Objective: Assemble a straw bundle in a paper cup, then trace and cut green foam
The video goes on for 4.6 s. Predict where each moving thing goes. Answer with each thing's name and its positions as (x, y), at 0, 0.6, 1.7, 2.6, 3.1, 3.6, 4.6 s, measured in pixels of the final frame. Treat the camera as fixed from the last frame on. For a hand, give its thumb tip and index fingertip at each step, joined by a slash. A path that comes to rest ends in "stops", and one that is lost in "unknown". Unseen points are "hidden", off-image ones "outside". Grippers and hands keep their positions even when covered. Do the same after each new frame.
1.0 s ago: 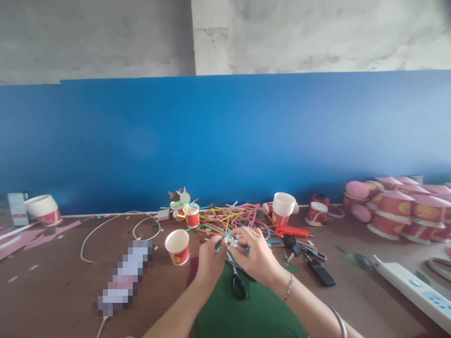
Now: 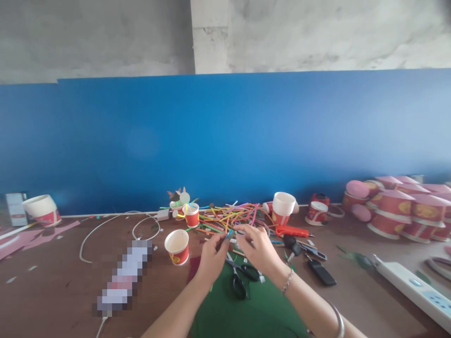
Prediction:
bundle of blue, green and white straws: (225, 240) (227, 244) (223, 243) (221, 243) (220, 249) (219, 252) (220, 241)
small clear tape roll: (235, 240) (239, 243) (235, 240) (231, 239) (232, 238) (232, 239) (229, 249)
black-handled scissors: (239, 273) (239, 273) (239, 273) (239, 273) (239, 273) (239, 273) (253, 267)
left hand: (230, 239)/(232, 238) (233, 243)/(236, 244) (227, 241)/(230, 245) (225, 235)/(226, 240) (226, 232)/(227, 238) (225, 231)/(225, 239) (222, 240)/(224, 241)
right hand: (238, 235)/(233, 232) (237, 239)/(235, 238) (236, 239)/(232, 228) (236, 242)/(231, 233) (237, 241)/(232, 233) (238, 242)/(233, 234) (267, 277)/(248, 266)

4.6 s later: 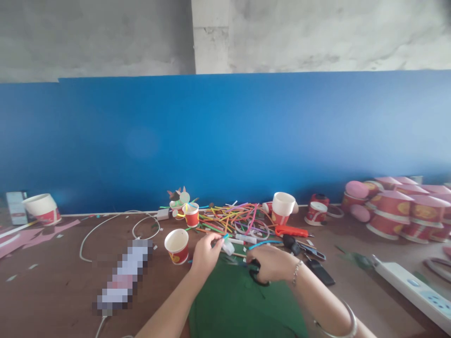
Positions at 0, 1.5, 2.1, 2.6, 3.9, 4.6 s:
bundle of blue, green and white straws: (220, 240) (218, 236) (227, 253) (234, 260) stops
black-handled scissors: (252, 267) (249, 243) (238, 274) stops
left hand: (222, 239)/(224, 241) (222, 234)/(223, 234) (224, 234)/(222, 237) (233, 241)/(229, 244) (231, 236)/(231, 240) (235, 240)/(232, 244)
right hand: (266, 276)/(248, 266) (257, 247)/(251, 240) (241, 260)/(239, 265) (231, 237)/(229, 241) (231, 237)/(232, 244) (231, 235)/(231, 240)

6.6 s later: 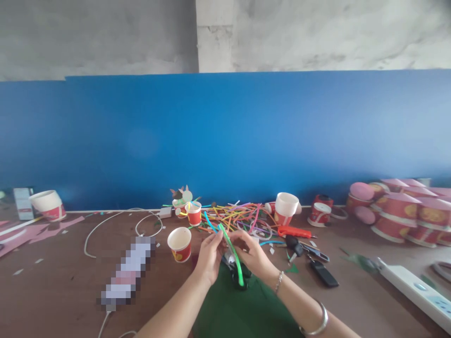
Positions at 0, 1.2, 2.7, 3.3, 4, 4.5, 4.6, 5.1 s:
bundle of blue, green and white straws: (227, 241) (235, 246) (234, 245) (234, 244) (237, 238) (235, 244) stops
left hand: (225, 231)/(227, 236) (234, 238)/(235, 248) (241, 247)/(243, 257) (240, 244)/(241, 254) (232, 236)/(232, 235) (234, 239)/(236, 242) stops
right hand: (231, 246)/(228, 239) (243, 228)/(246, 245) (239, 229)/(245, 246) (238, 235)/(248, 247) (242, 227)/(251, 240) (236, 234)/(242, 245) (235, 235)/(241, 247) (235, 235)/(238, 244)

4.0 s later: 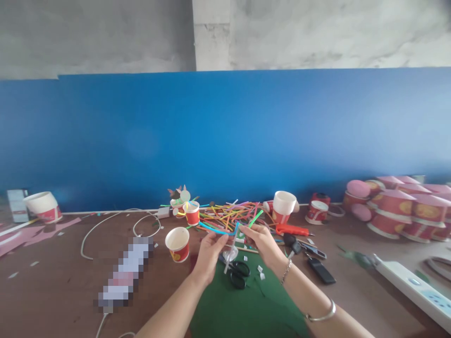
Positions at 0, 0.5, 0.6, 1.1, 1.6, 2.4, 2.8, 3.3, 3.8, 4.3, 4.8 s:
bundle of blue, green and white straws: (235, 237) (233, 243) (233, 243) (232, 243) (236, 242) (241, 237) (247, 229) (242, 231) (239, 235) (234, 239) (230, 232)
red and white paper cup: (178, 245) (178, 245) (178, 245) (178, 245) (178, 245) (177, 243) (196, 233) (229, 244) (229, 247) (226, 243) (228, 239)
left hand: (230, 235)/(230, 235) (232, 238)/(234, 241) (232, 236)/(234, 239) (232, 238)/(235, 240) (237, 241)/(239, 246) (195, 235)/(161, 223) (206, 235)/(190, 223) (238, 253)/(226, 228) (238, 254)/(228, 229) (236, 252)/(227, 227) (236, 247)/(228, 227)
right hand: (240, 226)/(249, 239) (234, 233)/(240, 244) (233, 234)/(239, 245) (233, 234)/(237, 243) (232, 237)/(234, 247) (239, 228)/(240, 236) (247, 221)/(246, 228) (235, 230)/(235, 234) (233, 233)/(231, 237) (228, 239)/(227, 242) (234, 229)/(226, 223)

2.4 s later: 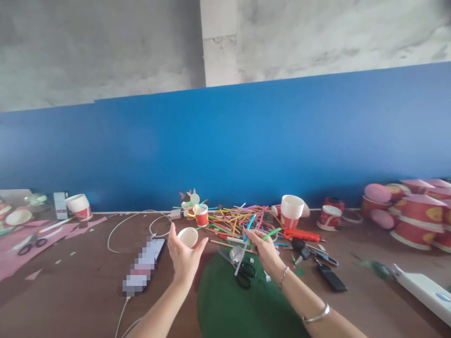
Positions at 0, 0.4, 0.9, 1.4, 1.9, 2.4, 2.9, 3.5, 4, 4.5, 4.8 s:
bundle of blue, green and white straws: (248, 239) (253, 231) (247, 232) (244, 235) (239, 239) (236, 232) (243, 237) (244, 234) (247, 229) (251, 228) (249, 227)
red and white paper cup: (187, 241) (204, 233) (235, 245) (236, 247) (233, 244) (234, 240) (242, 244) (237, 242) (238, 246) (240, 251) (239, 251)
left hand: (204, 235)/(174, 223) (214, 235)/(200, 224) (244, 254)/(232, 230) (244, 255)/(234, 230) (242, 252)/(233, 229) (242, 247)/(234, 229) (246, 254)/(238, 232) (244, 252)/(234, 231) (246, 259)/(239, 234) (252, 265)/(244, 238) (247, 262)/(243, 238)
right hand: (246, 230)/(247, 239) (252, 223)/(253, 230) (241, 230)/(240, 235) (238, 233)/(237, 237) (234, 239)/(233, 242) (239, 229)/(232, 224) (247, 224)/(242, 219) (247, 242)/(249, 251) (252, 248)/(253, 258) (248, 253)/(252, 262) (245, 250)/(249, 257)

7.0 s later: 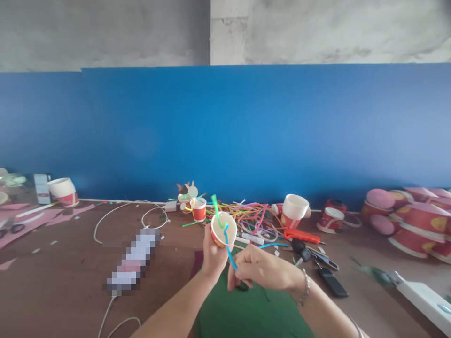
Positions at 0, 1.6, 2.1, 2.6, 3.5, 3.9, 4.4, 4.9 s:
bundle of blue, green and white straws: (225, 235) (226, 235) (240, 243) (244, 258) (250, 269) stops
right hand: (239, 274)/(250, 290) (231, 257)/(239, 274) (248, 217)/(242, 226) (245, 236)/(246, 250) (243, 230)/(243, 239) (245, 232)/(247, 240) stops

